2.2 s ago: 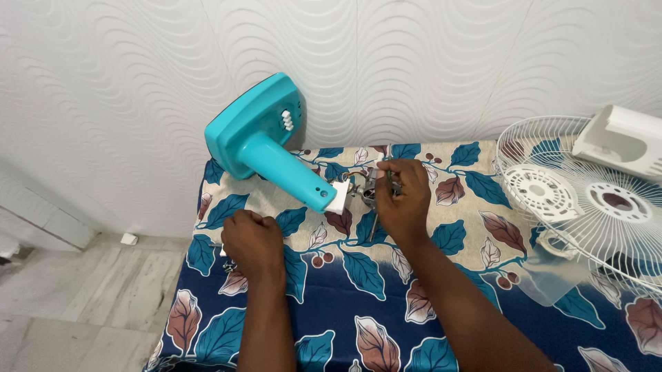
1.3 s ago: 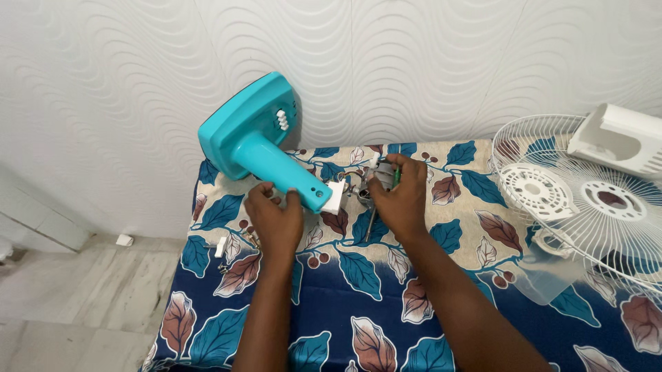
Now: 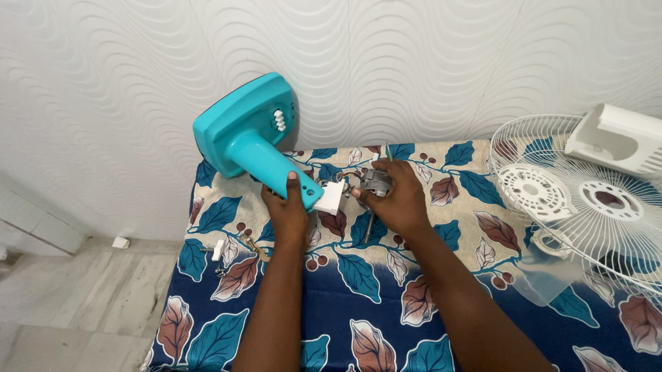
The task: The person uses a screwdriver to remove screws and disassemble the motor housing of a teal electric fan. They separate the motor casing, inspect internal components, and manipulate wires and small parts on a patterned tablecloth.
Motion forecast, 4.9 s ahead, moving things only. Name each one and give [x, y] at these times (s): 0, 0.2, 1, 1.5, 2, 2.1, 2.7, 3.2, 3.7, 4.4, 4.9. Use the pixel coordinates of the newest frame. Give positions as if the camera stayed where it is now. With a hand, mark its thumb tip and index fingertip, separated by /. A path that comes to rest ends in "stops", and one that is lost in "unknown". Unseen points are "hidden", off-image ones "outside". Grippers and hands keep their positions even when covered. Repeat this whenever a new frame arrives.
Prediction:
fan motor with white bracket: [374, 186] [375, 185] [386, 177] [388, 176] [384, 177] [384, 177] [382, 177] [375, 182] [378, 182] [381, 178] [387, 179]
green-handled screwdriver: [391, 157] [391, 156] [402, 155] [411, 164] [406, 168] [405, 167] [405, 157] [387, 157] [394, 157] [403, 155] [413, 164]
left hand: [293, 174]/[274, 175] [291, 174]/[274, 174] [286, 171]/[274, 171] [299, 181]/[277, 179] [329, 194]/[281, 159] [338, 204]/[316, 163] [333, 194]/[317, 180] [317, 182]/[313, 182] [336, 209]/[316, 168] [331, 203]/[318, 176] [308, 188]/[312, 173]
right hand: [353, 195]/[375, 165] [354, 193]/[375, 168] [370, 177]/[386, 161] [376, 170]/[389, 158] [374, 172]/[387, 159] [373, 172]/[386, 159] [368, 175]/[387, 159] [352, 189]/[373, 161] [357, 185]/[378, 164] [367, 175]/[386, 160] [377, 170]/[393, 155]

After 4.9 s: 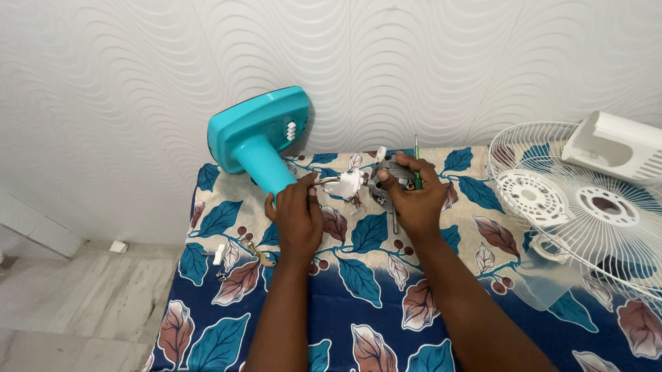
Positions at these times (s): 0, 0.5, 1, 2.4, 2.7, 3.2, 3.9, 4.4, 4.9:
teal fan base with stand: [259, 148] [259, 148] [261, 147] [304, 138] [298, 137] [300, 141] [281, 121] [271, 151] [246, 173]
green-handled screwdriver: [417, 168] [417, 168] [421, 169] [408, 172] [408, 171] [405, 159] [416, 159] [412, 161] [411, 160]
left hand: [312, 191]/[316, 176] [304, 187]/[307, 183] [303, 194]/[299, 186] [309, 187]/[289, 165] [301, 186]/[273, 174] [306, 184]/[293, 189] [281, 181]/[286, 184] [280, 223]/[288, 219] [278, 237]/[285, 230]
right hand: [381, 174]/[397, 160] [385, 173]/[397, 158] [389, 171]/[402, 156] [369, 182]/[391, 165] [369, 182]/[392, 165] [367, 185]/[389, 166] [378, 182]/[399, 165] stops

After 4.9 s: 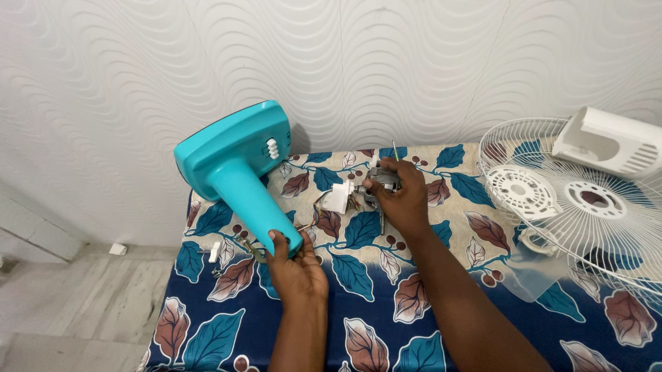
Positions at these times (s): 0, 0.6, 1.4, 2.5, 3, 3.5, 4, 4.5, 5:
teal fan base with stand: [237, 173] [240, 172] [239, 159] stops
fan motor with white bracket: [381, 184] [379, 188] [375, 180] [382, 166] [366, 173] [362, 170] [368, 175] [369, 172] [382, 166]
green-handled screwdriver: [396, 158] [401, 171] [405, 174] [419, 141] [399, 149] [401, 151] [399, 141] [404, 142] [415, 137]
left hand: [269, 234]/[277, 228] [302, 228]/[252, 232] [356, 203]/[344, 173] [361, 196]/[345, 148] [376, 202]/[335, 148] [367, 196]/[339, 150] [376, 200]/[350, 151] [366, 205]/[355, 149] [371, 210]/[346, 153]
right hand: [364, 182]/[383, 165] [388, 169]/[383, 164] [384, 170]/[388, 169] [373, 196]/[401, 143] [361, 200]/[385, 153] [364, 199]/[388, 145] [370, 199]/[386, 146] [392, 178]/[392, 142] [380, 180]/[402, 137]

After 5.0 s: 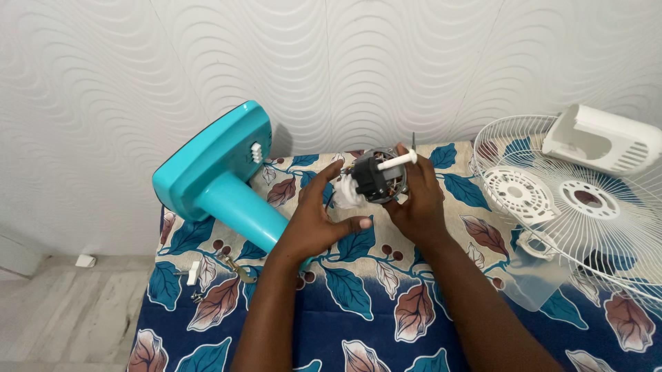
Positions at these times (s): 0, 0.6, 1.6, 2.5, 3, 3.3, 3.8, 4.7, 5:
fan motor with white bracket: [379, 178] [397, 162] [407, 160] [362, 189] [358, 191] [353, 192] stops
green-handled screwdriver: [414, 146] [424, 169] hidden [398, 157] [408, 176] [420, 187] [388, 206] [369, 219] [370, 220]
left hand: [368, 226]/[337, 164] [336, 204]/[341, 185] [327, 194]/[332, 185] [375, 212]/[348, 165] [366, 211]/[348, 171] [362, 207]/[343, 170] [358, 211]/[346, 172] stops
right hand: [376, 192]/[399, 146] [379, 195]/[401, 156] [406, 173]/[410, 153] [360, 207]/[385, 156] [375, 211]/[410, 149] [403, 185]/[394, 179] [370, 211]/[374, 199] [349, 223]/[362, 210] [352, 225]/[355, 209]

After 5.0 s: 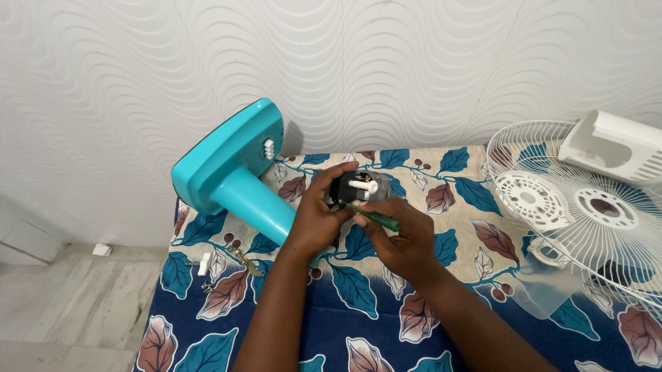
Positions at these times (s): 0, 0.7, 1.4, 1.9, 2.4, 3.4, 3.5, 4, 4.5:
green-handled screwdriver: [376, 217] [376, 212] [379, 204] [378, 205] [381, 202] [374, 204] stops
right hand: [358, 221]/[362, 205] [363, 216]/[369, 191] [370, 208]/[388, 187] [372, 212]/[386, 193] [378, 206]/[390, 178] [372, 213]/[379, 189] stops

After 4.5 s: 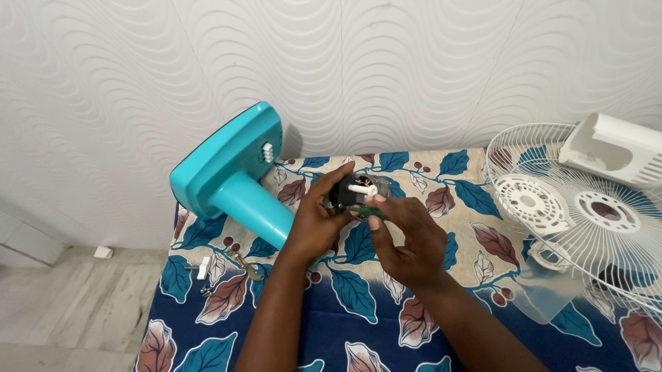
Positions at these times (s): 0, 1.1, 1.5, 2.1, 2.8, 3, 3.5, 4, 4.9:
green-handled screwdriver: [369, 212] [386, 200] [383, 195] [402, 201] [387, 249] [398, 236] [390, 221] [395, 217] [394, 216]
left hand: [361, 215]/[352, 165] [366, 227]/[359, 186] [368, 230]/[359, 186] [369, 219]/[356, 175] stops
right hand: [371, 218]/[378, 199] [370, 212]/[368, 188] [364, 207]/[373, 190] [376, 199]/[386, 188] [371, 266]/[371, 253] [374, 229]/[370, 232] [418, 201]/[394, 206] [379, 211]/[383, 212] [374, 213]/[385, 212]

